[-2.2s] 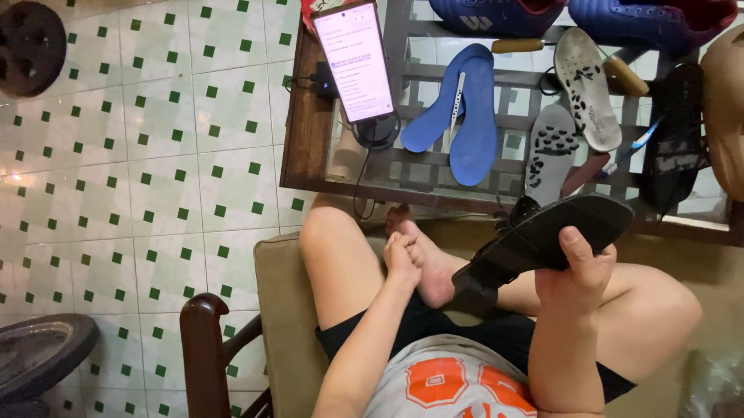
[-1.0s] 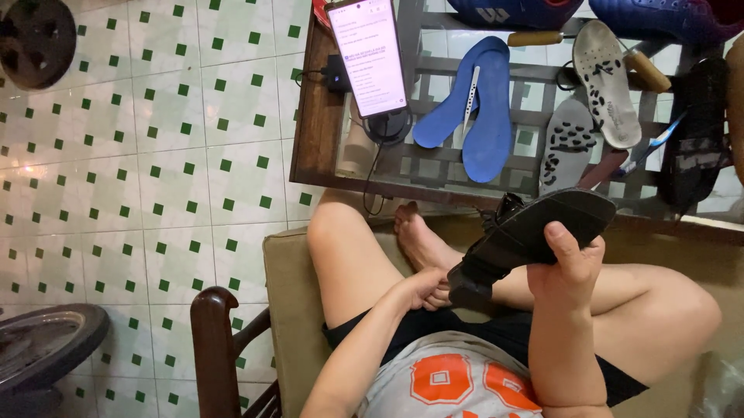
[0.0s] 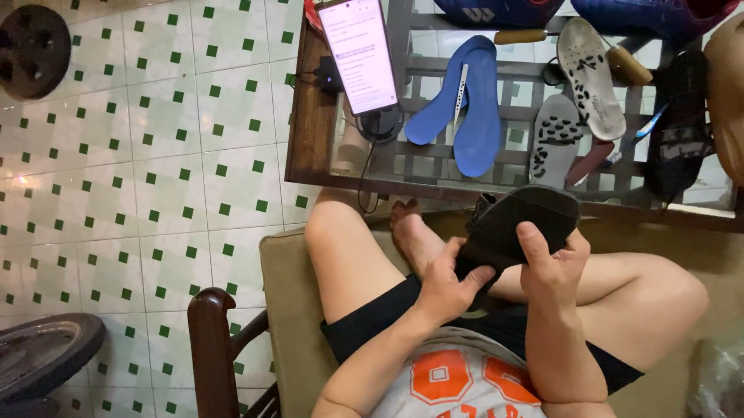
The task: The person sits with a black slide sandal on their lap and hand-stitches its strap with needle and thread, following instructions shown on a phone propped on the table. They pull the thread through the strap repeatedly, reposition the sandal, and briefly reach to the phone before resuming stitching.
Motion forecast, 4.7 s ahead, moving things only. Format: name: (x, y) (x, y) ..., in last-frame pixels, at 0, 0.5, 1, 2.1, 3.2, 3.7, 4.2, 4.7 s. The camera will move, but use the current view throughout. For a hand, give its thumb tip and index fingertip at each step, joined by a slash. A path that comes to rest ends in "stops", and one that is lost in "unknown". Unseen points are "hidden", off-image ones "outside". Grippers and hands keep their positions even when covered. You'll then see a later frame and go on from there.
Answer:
black slide sandal: (511, 236) (492, 296) (507, 268) (471, 252) (499, 240) (505, 246) stops
left hand: (492, 269)/(476, 249) (475, 310)/(501, 338) (490, 348)/(504, 307) (461, 245)/(452, 251) (348, 85)/(339, 61) (342, 56)/(348, 67) (337, 52)/(338, 61) (323, 64)/(327, 69)
right hand: (524, 221)/(532, 228) (518, 277)/(495, 233) (515, 243)/(524, 223) (501, 238)/(495, 242) (544, 230)/(531, 225) (552, 236)/(541, 225) stops

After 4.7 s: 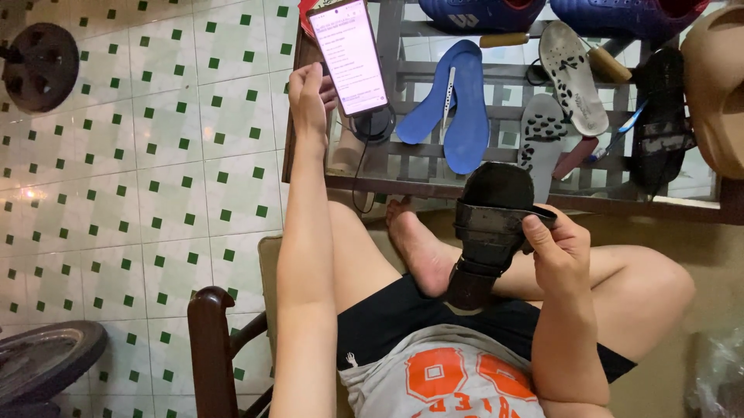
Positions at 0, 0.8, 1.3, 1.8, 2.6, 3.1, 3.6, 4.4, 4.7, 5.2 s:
black slide sandal: (489, 235) (455, 242) (449, 253) (451, 262) (449, 264) (446, 263) (447, 264) (500, 186) (519, 182) (520, 174)
left hand: (315, 65)/(319, 70) (456, 229)/(444, 220) (451, 228)/(439, 211) (442, 227)/(447, 205) (442, 218)/(447, 218) (437, 223)/(443, 212) (434, 224)/(440, 211) (368, 109)/(311, 77) (380, 96)/(330, 62) (379, 85)/(332, 57)
right hand: (531, 220)/(522, 211) (479, 229)/(472, 224) (486, 231)/(479, 264) (502, 229)/(496, 266) (499, 222)/(480, 266) (489, 215)/(458, 258) (494, 221)/(467, 263) (539, 145)/(502, 145) (550, 146)/(517, 139) (559, 134)/(518, 149)

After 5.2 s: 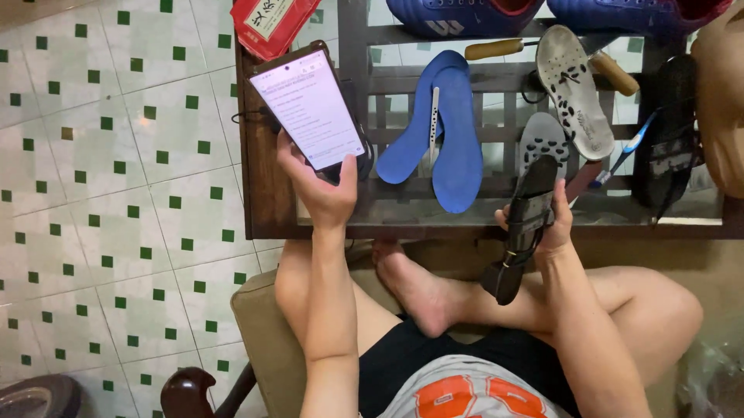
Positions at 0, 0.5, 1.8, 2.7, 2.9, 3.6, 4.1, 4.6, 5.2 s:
black slide sandal: (525, 226) (532, 229) (499, 225) (447, 202) stops
left hand: (354, 150)/(287, 125) (417, 237)/(393, 242) (452, 230)/(476, 211) (436, 193)/(441, 171) stops
right hand: (568, 177)/(523, 199) (567, 174)/(542, 221) (538, 177)/(499, 188) (525, 195)/(509, 184) (524, 192)/(505, 180) (527, 184)/(500, 176) (529, 181)/(501, 174) stops

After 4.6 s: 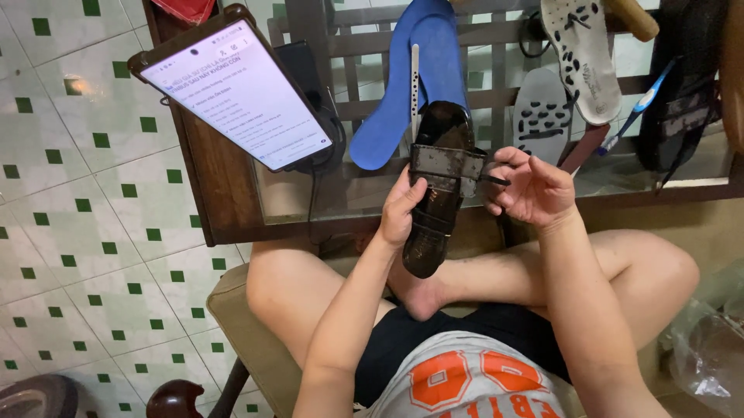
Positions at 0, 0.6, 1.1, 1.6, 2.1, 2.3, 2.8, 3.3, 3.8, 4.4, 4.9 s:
black slide sandal: (439, 188) (439, 188) (438, 187) (438, 188) (438, 188) (438, 187) (437, 187) (437, 188) (438, 188) (443, 181) (478, 179)
left hand: (423, 180)/(429, 152) (425, 181)/(431, 151) (425, 180)/(430, 151) (426, 181)/(431, 151) (425, 179)/(432, 151) (425, 180)/(430, 152) (427, 179)/(431, 151) (427, 180)/(431, 151) (446, 204)/(434, 161) (450, 198)/(429, 160) (471, 226)/(439, 220)
right hand: (536, 159)/(499, 154) (535, 160)/(499, 155) (534, 159)/(497, 153) (535, 158)/(497, 152) (534, 159)/(497, 152) (534, 159)/(497, 151) (534, 157)/(496, 152) (535, 159)/(496, 153) (536, 160)/(495, 156) (534, 181)/(484, 168) (488, 201)/(480, 175)

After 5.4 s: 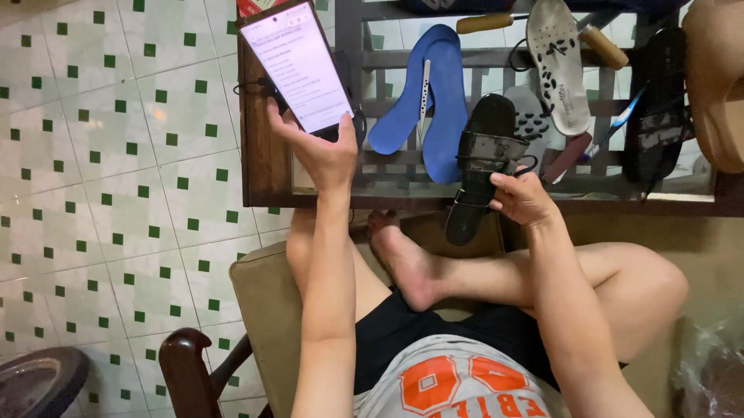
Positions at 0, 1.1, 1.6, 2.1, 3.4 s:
smartphone with lit screen: (298, 70) (300, 93) (300, 76) stops
left hand: (347, 116)/(274, 100) (354, 180)/(284, 166) (353, 123)/(278, 104) (345, 149)/(276, 149) (403, 273)/(383, 265)
right hand: (492, 182)/(505, 193) (484, 181)/(491, 188) (488, 175)/(486, 171) (487, 180)/(488, 185) (489, 177)/(488, 172)

